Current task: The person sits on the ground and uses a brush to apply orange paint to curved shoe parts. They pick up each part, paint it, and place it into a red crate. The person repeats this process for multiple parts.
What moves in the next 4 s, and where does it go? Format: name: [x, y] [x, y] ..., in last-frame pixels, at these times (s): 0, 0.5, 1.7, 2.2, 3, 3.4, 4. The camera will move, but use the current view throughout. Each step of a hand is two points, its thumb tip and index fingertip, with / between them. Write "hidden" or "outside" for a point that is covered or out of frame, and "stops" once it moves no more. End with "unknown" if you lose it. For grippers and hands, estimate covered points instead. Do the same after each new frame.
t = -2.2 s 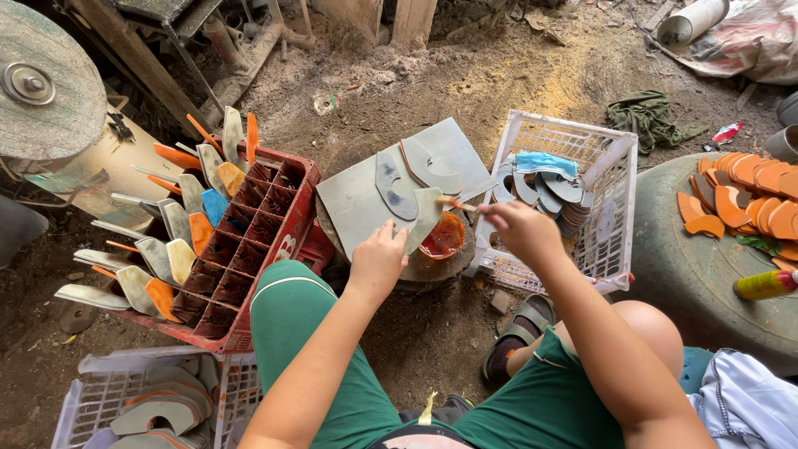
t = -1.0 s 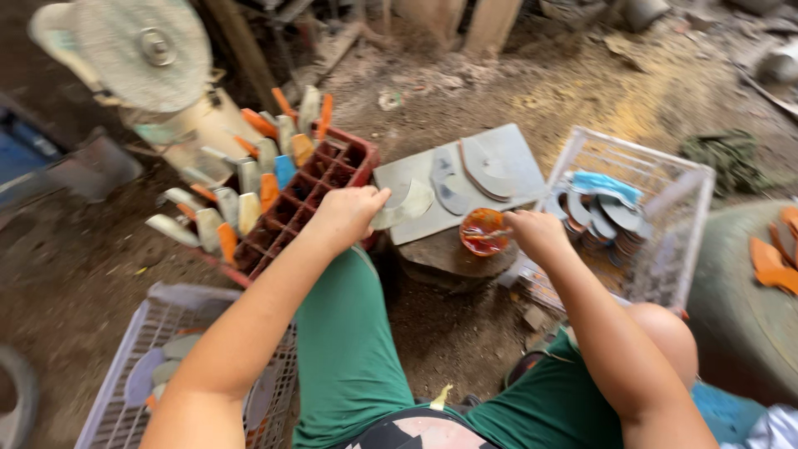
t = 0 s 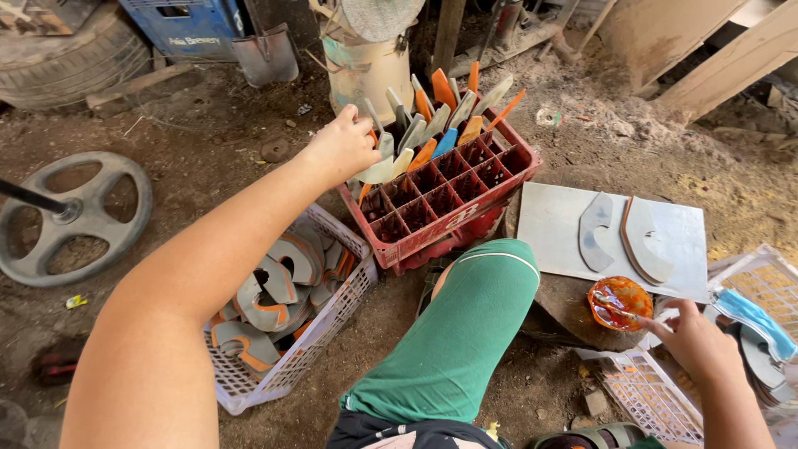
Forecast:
paint-stained toothbrush: [633, 317] [606, 314] stops
pale gray curved shoe part: [389, 168] [455, 137] [480, 134] [486, 128] [482, 129] [487, 134] [487, 134]
orange curved shoe part: [505, 111] [505, 111] [486, 104] [494, 96] stops
left hand: [351, 159]/[354, 159] [451, 126]/[477, 120] [472, 126]/[486, 137] [473, 123]/[485, 132] [451, 201]/[457, 184] [428, 213]/[430, 196] [423, 218]/[423, 202]
right hand: [642, 325]/[673, 312] [600, 205]/[612, 197] [492, 107]/[493, 103] [500, 97]/[501, 95] [493, 95]/[497, 95] [499, 97]/[497, 98] [504, 95]/[502, 91]

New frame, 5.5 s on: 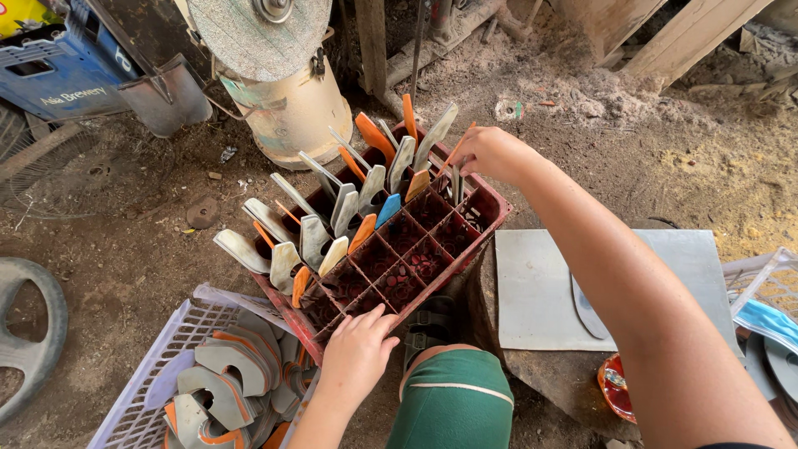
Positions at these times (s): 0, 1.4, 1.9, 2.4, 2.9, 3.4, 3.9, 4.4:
paint-stained toothbrush: [617, 380] [617, 380] [617, 380] [617, 380] [617, 380] [606, 354] [603, 354] [643, 359]
gray curved shoe part with dark smudge: [585, 307] [585, 307] [585, 307] [644, 324] [599, 307] [585, 339] [606, 350] [606, 349]
orange curved shoe part: [455, 151] [464, 140] outside stops
left hand: [396, 340]/[392, 317] [394, 347]/[391, 323] [514, 342]/[520, 308] [647, 334]/[625, 315] [599, 322]/[602, 317] [580, 352]/[581, 347] [602, 368]/[596, 354] [602, 366]/[596, 354]
right hand: [463, 176]/[455, 163] [473, 141]/[478, 137] [616, 285]/[622, 279] [630, 323]/[632, 328] [694, 381]/[682, 365] [683, 433]/[693, 421] [665, 426]/[681, 422] [722, 448]/[733, 441]

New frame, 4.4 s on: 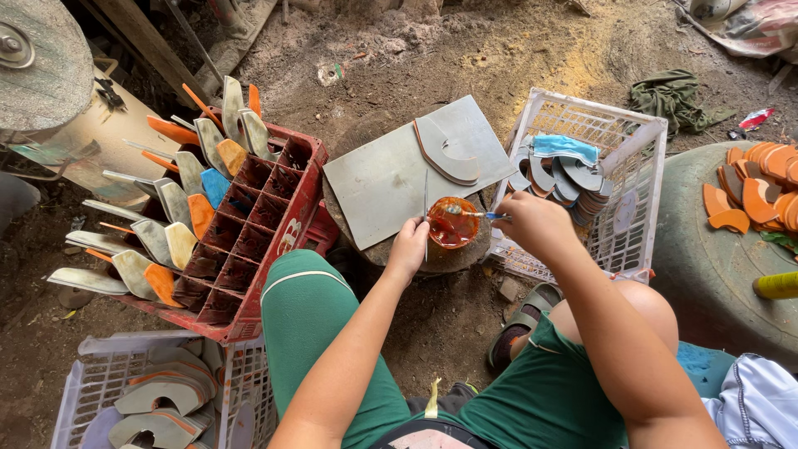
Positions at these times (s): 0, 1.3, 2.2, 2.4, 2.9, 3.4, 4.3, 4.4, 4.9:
paint-stained toothbrush: [481, 215] [488, 209] [489, 214] [493, 204] [497, 229] [504, 200] [521, 173] [506, 183] [485, 187]
gray curved shoe part with dark smudge: [425, 210] [412, 203] [391, 183] [401, 180] [406, 197] [415, 199] [432, 211] stops
left hand: [424, 222]/[426, 219] [416, 218]/[417, 215] [391, 195]/[401, 191] [397, 201]/[407, 191] [405, 215]/[413, 205] [414, 224]/[424, 219] [418, 226]/[433, 218] stops
right hand: [493, 226]/[500, 218] [502, 225]/[508, 215] [509, 227]/[514, 220] [519, 222]/[520, 208] [512, 235]/[517, 226] [525, 220]/[526, 209] [530, 189]/[538, 183] [517, 201]/[519, 196] [496, 203]/[500, 198]

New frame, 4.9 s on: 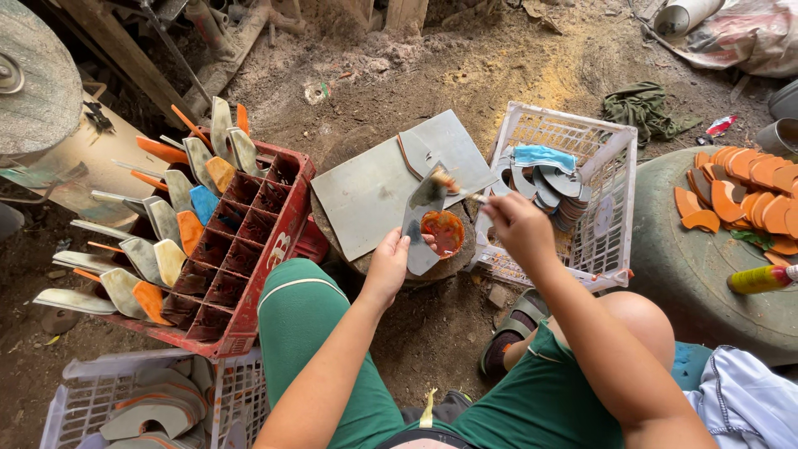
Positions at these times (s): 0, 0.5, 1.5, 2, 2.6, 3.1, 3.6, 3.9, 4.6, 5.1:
paint-stained toothbrush: [471, 196] [449, 214] [474, 188] [480, 186] [450, 216] [460, 211] [461, 210] [491, 187] [462, 213] [456, 215]
gray curved shoe part with dark smudge: [420, 217] [412, 211] [424, 214] [416, 211] [419, 209] [417, 209] [419, 207] [417, 203] stops
left hand: [408, 236]/[417, 227] [403, 232]/[416, 226] [409, 234]/[420, 226] [402, 232]/[417, 226] [403, 231]/[416, 221] [402, 229]/[418, 225] [403, 229]/[413, 218] [398, 225]/[415, 221] [405, 236]/[407, 207] [403, 240]/[406, 213]
right hand: [481, 210]/[485, 205] [466, 224]/[470, 218] [484, 202]/[489, 198] [490, 203]/[497, 200] [463, 230]/[466, 222] [474, 223]/[477, 219] [475, 222]/[480, 214] [503, 200]/[510, 197] [481, 224]/[482, 220] [479, 223]/[477, 214]

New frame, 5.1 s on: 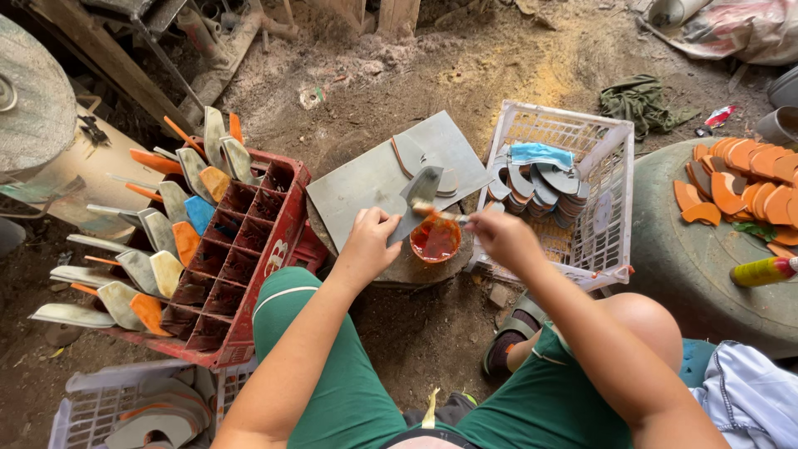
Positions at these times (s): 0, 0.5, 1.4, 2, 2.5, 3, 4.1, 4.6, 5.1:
paint-stained toothbrush: [451, 217] [473, 192] [474, 187] [458, 212] [455, 216] [496, 187] [458, 198] [485, 183] [504, 170]
gray curved shoe part with dark smudge: [411, 203] [422, 203] [436, 201] [428, 197] [423, 195] [418, 197] [424, 198] [417, 194] [413, 191]
left hand: [399, 244]/[400, 217] [407, 244]/[408, 218] [418, 243]/[421, 217] [415, 241]/[414, 213] [410, 240]/[409, 211] [406, 242]/[405, 213] [405, 212]/[418, 216] [394, 209]/[414, 209] [389, 208]/[409, 209]
right hand: [474, 224]/[472, 215] [479, 212]/[482, 206] [479, 210]/[482, 206] [475, 219]/[478, 215] [476, 224]/[479, 220] [502, 205]/[508, 204] [467, 213]/[470, 208] [494, 199]/[497, 195] [511, 187]/[514, 186]

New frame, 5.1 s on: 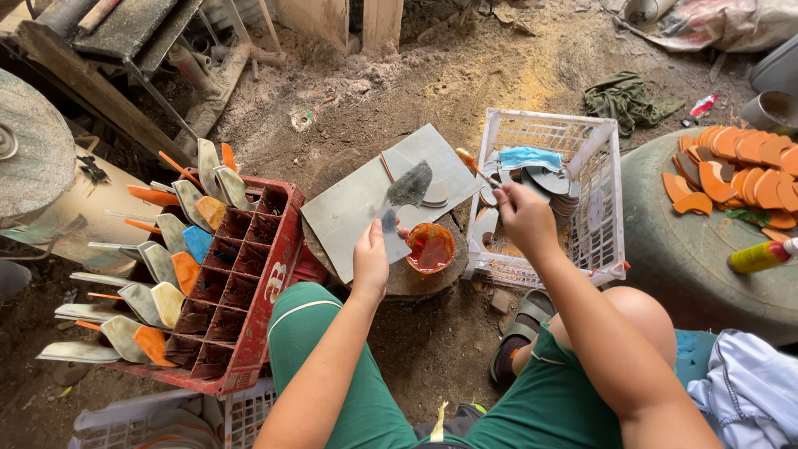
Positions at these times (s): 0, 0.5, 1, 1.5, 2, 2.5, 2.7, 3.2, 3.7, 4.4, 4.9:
paint-stained toothbrush: [486, 177] [449, 199] [449, 202] [458, 194] [451, 207] [439, 214] [448, 203] [475, 192] [468, 196] [485, 182] [470, 194]
gray curved shoe part with dark smudge: [399, 203] [408, 208] [401, 204] [403, 206] [401, 205] [409, 207] [409, 206] [400, 206] [402, 192] [468, 232] [419, 225]
left hand: [376, 222]/[397, 221] [388, 224]/[396, 233] [379, 222]/[386, 224] [378, 221]/[388, 227] [373, 220]/[393, 224] [403, 235]/[404, 225] [402, 234]/[405, 227] [379, 221]/[397, 223] [404, 223]/[409, 216] [429, 268]/[437, 228] [406, 265]/[400, 237]
right hand: [494, 194]/[498, 193] [461, 213]/[463, 209] [463, 217]/[467, 214] [471, 210]/[473, 209] [467, 218]/[464, 221] [453, 223]/[458, 224] [455, 221]/[460, 221] [490, 194]/[477, 217] [439, 227]/[441, 230] [481, 208]/[479, 208] [476, 213]/[480, 210]

